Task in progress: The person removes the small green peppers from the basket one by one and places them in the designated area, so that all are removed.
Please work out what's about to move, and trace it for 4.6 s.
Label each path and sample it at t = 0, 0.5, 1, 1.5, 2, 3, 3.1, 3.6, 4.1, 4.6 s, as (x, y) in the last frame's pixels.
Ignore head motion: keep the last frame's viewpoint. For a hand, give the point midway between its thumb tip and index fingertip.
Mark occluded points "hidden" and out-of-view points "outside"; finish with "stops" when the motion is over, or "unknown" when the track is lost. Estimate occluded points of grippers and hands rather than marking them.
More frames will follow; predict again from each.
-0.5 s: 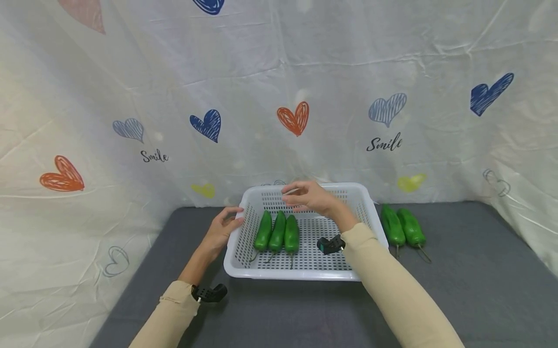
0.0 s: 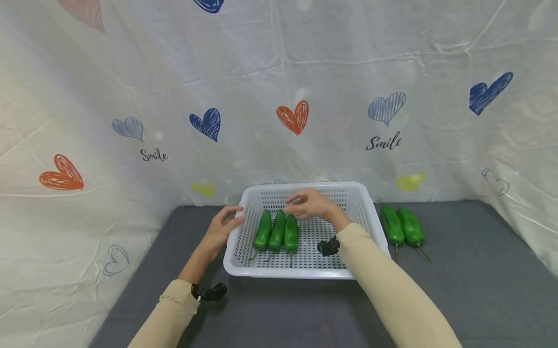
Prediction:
right hand: (283, 207) (288, 214) (287, 218) (286, 220) (286, 221) (283, 224) (282, 225) (283, 226) (284, 222) (284, 216)

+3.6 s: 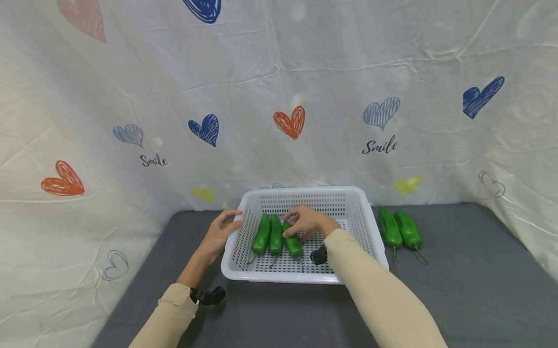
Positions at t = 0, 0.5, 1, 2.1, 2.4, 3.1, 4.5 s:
small green pepper: (292, 240) (293, 237) (292, 234) (294, 216) (293, 213) (310, 201) (356, 198)
right hand: (282, 229) (282, 225) (282, 220) (284, 200) (287, 196) (304, 185) (353, 179)

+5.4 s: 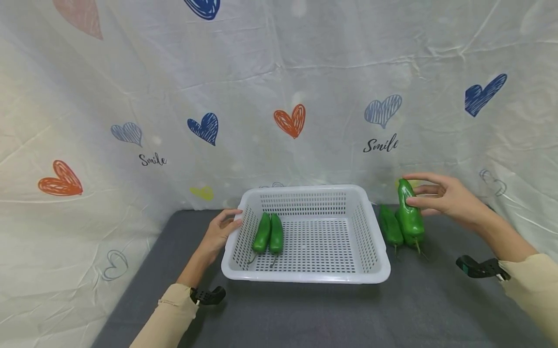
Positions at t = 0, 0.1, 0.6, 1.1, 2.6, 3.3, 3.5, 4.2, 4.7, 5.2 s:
small green pepper: (410, 208) (415, 212) (433, 221) (442, 227) (426, 227) stops
right hand: (405, 188) (411, 191) (428, 201) (436, 207) (420, 211) (427, 200) (424, 196) (390, 193) (363, 189) (334, 175)

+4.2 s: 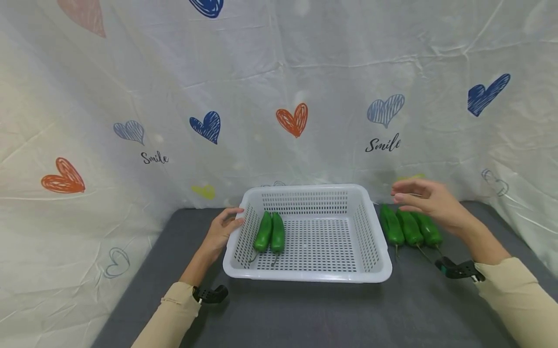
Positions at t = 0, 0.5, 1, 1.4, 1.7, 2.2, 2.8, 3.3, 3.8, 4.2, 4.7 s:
right hand: (392, 193) (365, 188) (336, 175) (317, 176) (307, 178) (292, 186) (277, 201) (274, 211) (273, 217) (272, 218) (268, 220)

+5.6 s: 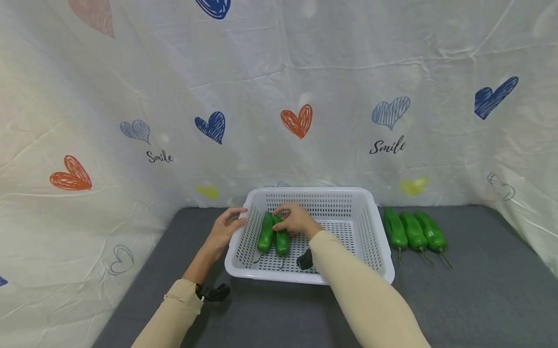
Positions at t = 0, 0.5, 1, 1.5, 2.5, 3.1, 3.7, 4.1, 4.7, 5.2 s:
small green pepper: (282, 237) (283, 237) (280, 229) (284, 222) (299, 209) (308, 205) (327, 199) (347, 198) (378, 200) (399, 207)
right hand: (271, 223) (272, 222) (272, 213) (276, 205) (292, 191) (302, 184) (323, 177) (343, 176) (373, 178) (395, 184)

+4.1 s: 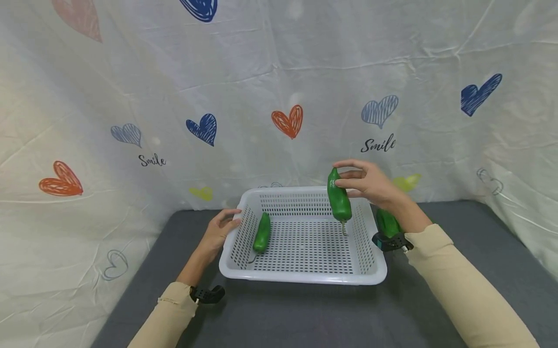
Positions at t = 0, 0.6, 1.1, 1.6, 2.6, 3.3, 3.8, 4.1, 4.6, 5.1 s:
small green pepper: (338, 196) (369, 198) (389, 204) (412, 213) (444, 218) (447, 227) (443, 226) stops
right hand: (334, 175) (364, 177) (386, 182) (409, 188) (440, 199) (445, 209) (438, 209) (439, 210) (443, 209) (444, 196)

